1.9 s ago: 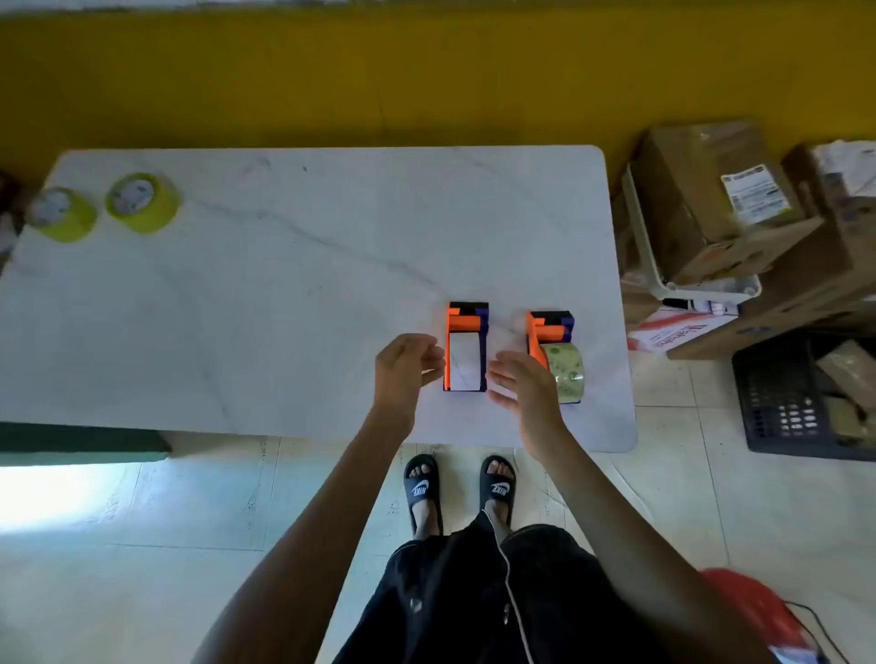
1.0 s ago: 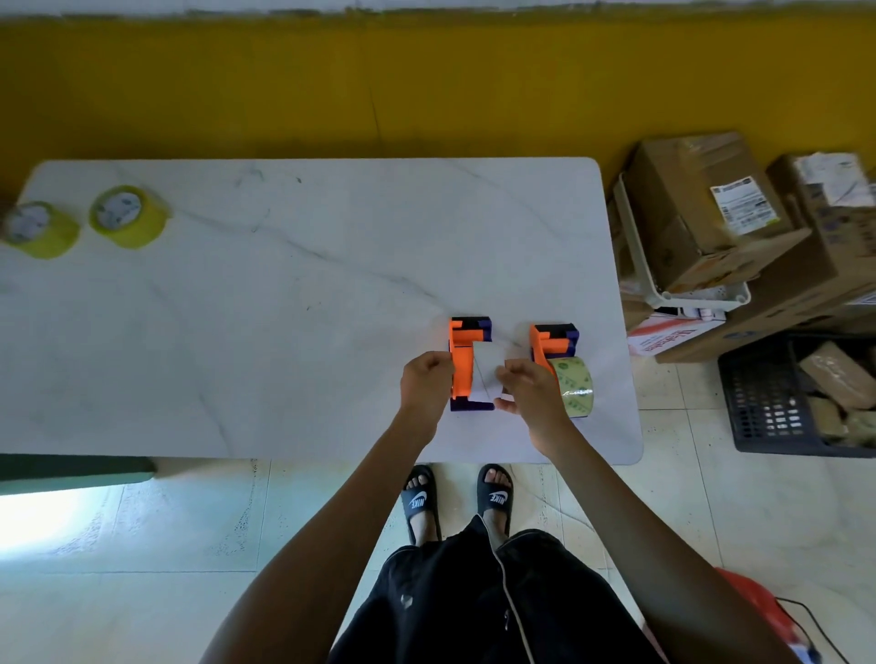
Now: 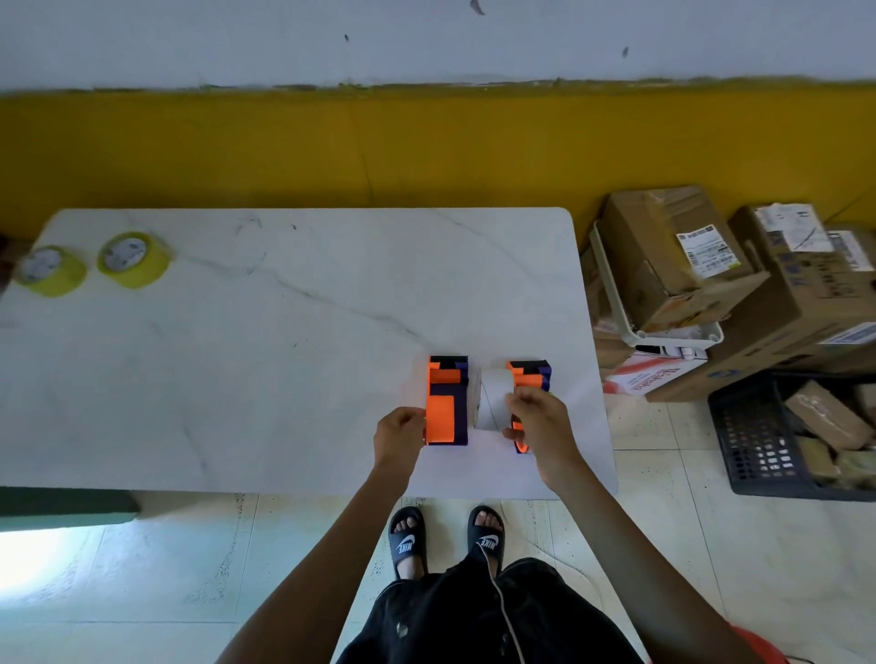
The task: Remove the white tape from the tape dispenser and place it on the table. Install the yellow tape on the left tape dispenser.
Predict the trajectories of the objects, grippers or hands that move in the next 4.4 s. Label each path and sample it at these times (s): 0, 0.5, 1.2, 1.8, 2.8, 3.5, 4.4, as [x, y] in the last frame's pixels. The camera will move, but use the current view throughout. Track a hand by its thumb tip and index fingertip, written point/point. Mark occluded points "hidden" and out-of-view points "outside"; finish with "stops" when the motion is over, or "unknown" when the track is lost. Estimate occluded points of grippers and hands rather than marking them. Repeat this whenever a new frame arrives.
white tape roll: [494, 398] [479, 388] [277, 356] [95, 349] [148, 239] [194, 248] [196, 254]
left hand: [418, 424]/[434, 420] [407, 395]/[419, 393] [241, 355]/[261, 357] [74, 333]/[76, 349] [165, 253]/[148, 256] [202, 265]/[205, 257] [126, 262]/[130, 264]
right hand: [509, 397]/[506, 404] [490, 381]/[489, 384] [291, 348]/[286, 354] [100, 336]/[92, 341] [191, 239]/[196, 238] [214, 226]/[215, 233] [184, 234]/[171, 233]

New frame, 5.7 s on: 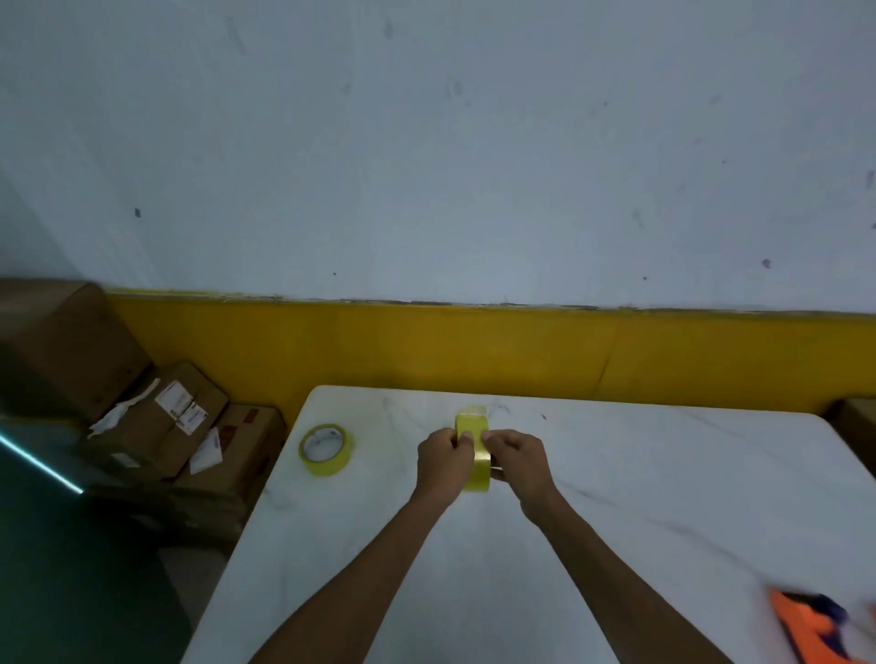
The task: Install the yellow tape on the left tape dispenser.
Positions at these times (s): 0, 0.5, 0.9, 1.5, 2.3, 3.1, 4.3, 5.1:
yellow tape roll: [472, 450] [596, 553] [651, 627] outside outside outside outside outside
orange and blue tape dispenser: [813, 627] [813, 627] [813, 627] [813, 627] [813, 627] [814, 658] [817, 652] outside
left hand: [464, 429]/[469, 446] [602, 543]/[611, 579] [658, 619]/outside outside outside outside outside [867, 639]/outside
right hand: [486, 435]/[478, 438] [624, 544]/[612, 553] [690, 623]/[684, 639] outside outside outside outside [847, 629]/[867, 644]

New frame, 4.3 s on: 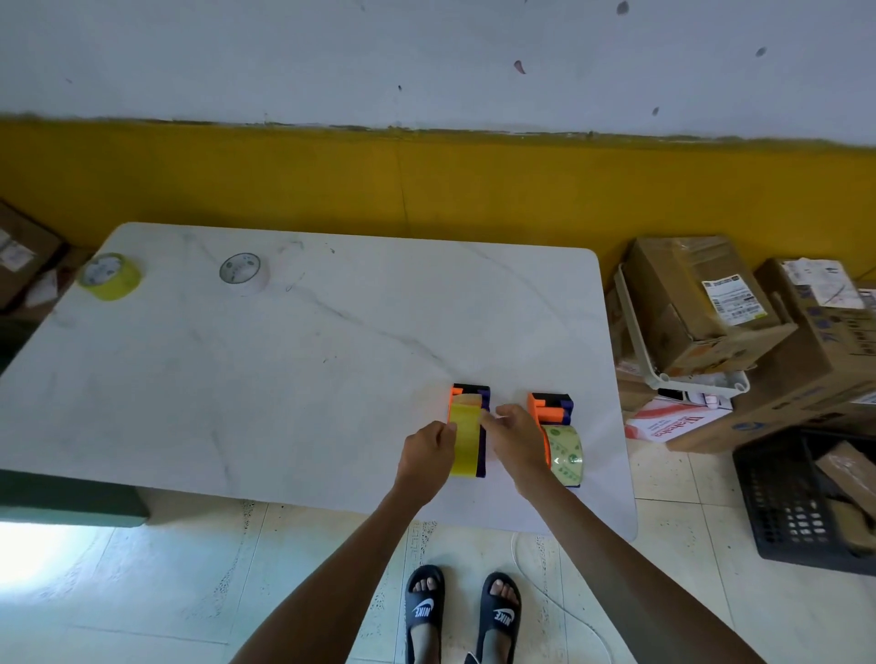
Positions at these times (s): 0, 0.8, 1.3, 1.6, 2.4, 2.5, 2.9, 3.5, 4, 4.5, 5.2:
yellow tape roll: [465, 437] [464, 434] [463, 438] [461, 437] [455, 437] [455, 438] [440, 434] [416, 401] [441, 424] [435, 422] [433, 430]
orange and blue tape dispenser: [469, 422] [468, 427] [468, 434] [467, 433] [461, 429] [461, 430] [451, 428] [442, 395] [451, 421] [441, 416] [439, 418]
left hand: [448, 423]/[444, 452] [453, 399]/[436, 441] [450, 436]/[437, 413] [442, 438]/[435, 400] [471, 428]/[436, 453] [470, 431]/[435, 451] [457, 443]/[438, 444] [425, 403]/[419, 399] [453, 412]/[443, 418] [450, 419]/[437, 422] [448, 402]/[414, 400]
right hand: [484, 413]/[489, 416] [468, 400]/[479, 409] [472, 395]/[490, 398] [477, 389]/[484, 393] [506, 357]/[499, 355] [506, 353]/[499, 354] [506, 362]/[503, 369] [447, 387]/[432, 387] [480, 391]/[439, 410] [465, 372]/[466, 442] [487, 359]/[483, 404]

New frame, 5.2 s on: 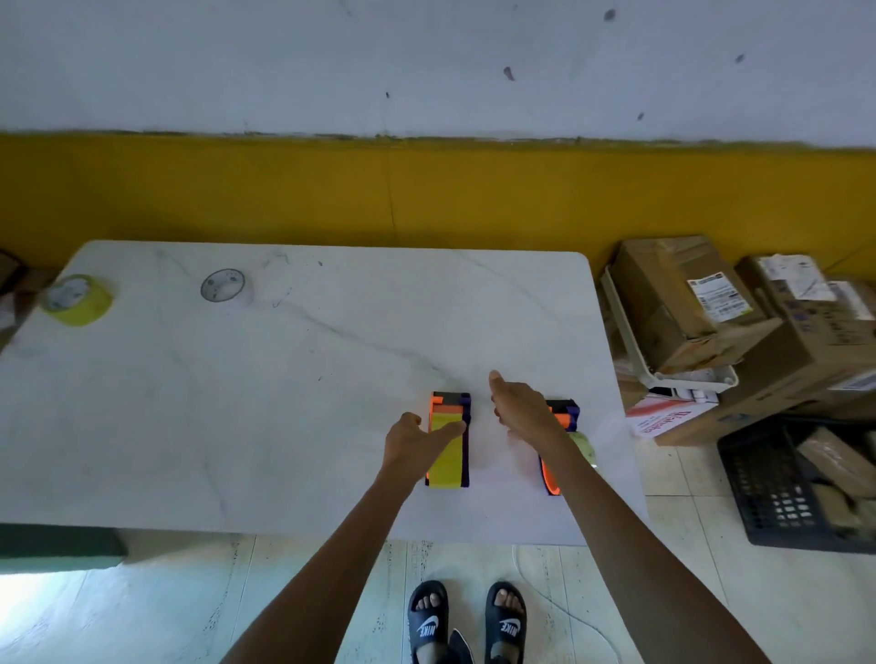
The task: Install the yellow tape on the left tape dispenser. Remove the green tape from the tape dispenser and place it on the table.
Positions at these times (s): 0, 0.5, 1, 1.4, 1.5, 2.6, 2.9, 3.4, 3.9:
green patterned tape roll: [583, 449] [583, 449] [583, 449] [583, 449] [583, 449] [575, 453] [575, 448] [595, 466] [604, 449]
orange and blue tape dispenser: [561, 434] [561, 434] [561, 434] [561, 434] [561, 434] [562, 445] [560, 443] [561, 448] [550, 459]
left hand: [459, 417]/[420, 416] [460, 323]/[459, 339] [531, 394]/[533, 400] unknown
right hand: [497, 371]/[496, 417] [530, 313]/[522, 345] [609, 385]/[592, 405] [613, 428]/[599, 448] [608, 441]/[590, 459] [589, 440]/[583, 454] [587, 436]/[586, 448] [615, 456]/[607, 466] [627, 442]/[623, 456]

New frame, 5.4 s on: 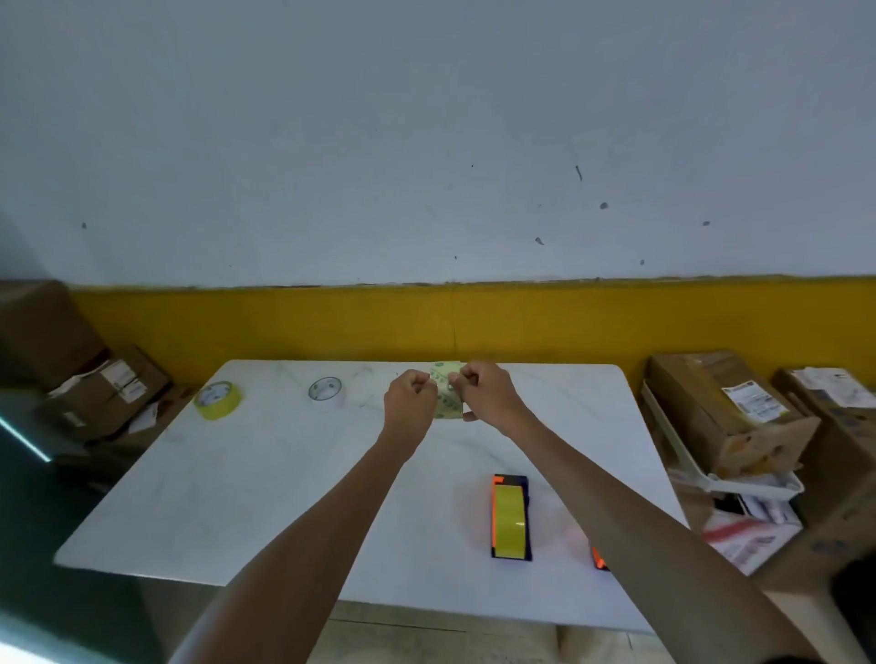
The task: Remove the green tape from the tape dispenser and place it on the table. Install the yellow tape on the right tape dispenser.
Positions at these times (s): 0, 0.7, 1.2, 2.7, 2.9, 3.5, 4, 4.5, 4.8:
yellow tape roll: [216, 400] [216, 400] [216, 400] [216, 400] [216, 400] [220, 397] [221, 388] [237, 343] [239, 346]
green patterned tape roll: [446, 389] [267, 402] [228, 385] [270, 389] [274, 392] stops
left hand: [426, 384]/[435, 386] [239, 396]/[251, 398] [208, 377]/[213, 377] [265, 394]/[271, 397] [263, 405]/[269, 404] [228, 402]/[221, 398] [215, 385]/[218, 379] [223, 332]/[228, 338] [224, 333]/[231, 338]
right hand: [451, 373]/[456, 386] [261, 385]/[271, 399] [225, 371]/[233, 382] [285, 361]/[281, 384] [292, 367]/[291, 388] [287, 373]/[279, 388] [276, 372]/[273, 385] [224, 325]/[231, 333] [228, 332]/[232, 339]

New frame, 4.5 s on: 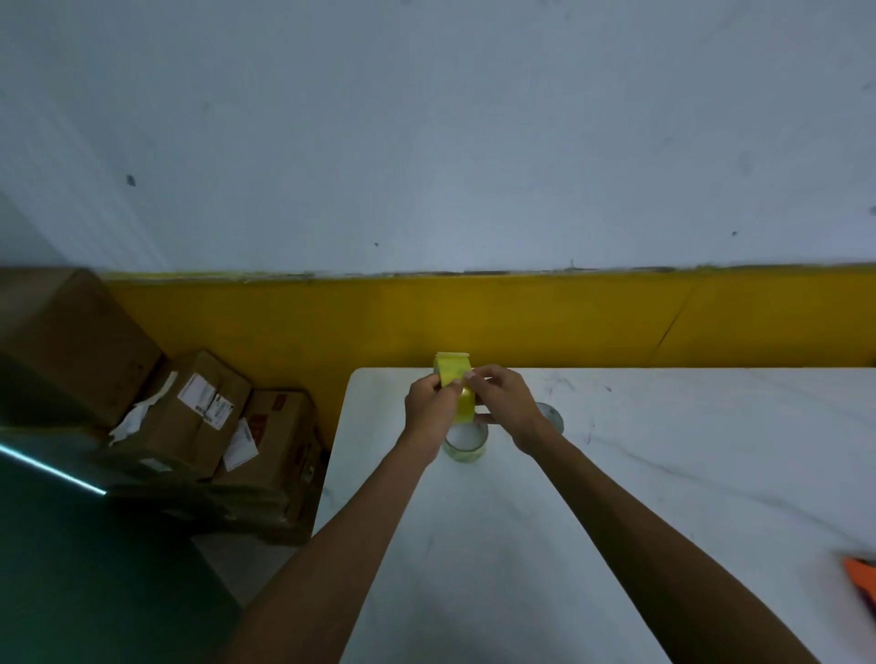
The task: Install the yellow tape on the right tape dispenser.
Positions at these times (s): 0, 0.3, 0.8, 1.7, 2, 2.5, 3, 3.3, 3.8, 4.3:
yellow tape roll: [456, 385] [465, 392] [516, 411] outside outside outside outside outside outside outside
left hand: [457, 380]/[463, 387] [470, 386]/[471, 389] [529, 401]/[521, 399] outside outside outside outside outside outside outside
right hand: [467, 372]/[464, 377] [476, 384]/[472, 390] [535, 402]/[527, 404] outside outside outside outside outside outside outside

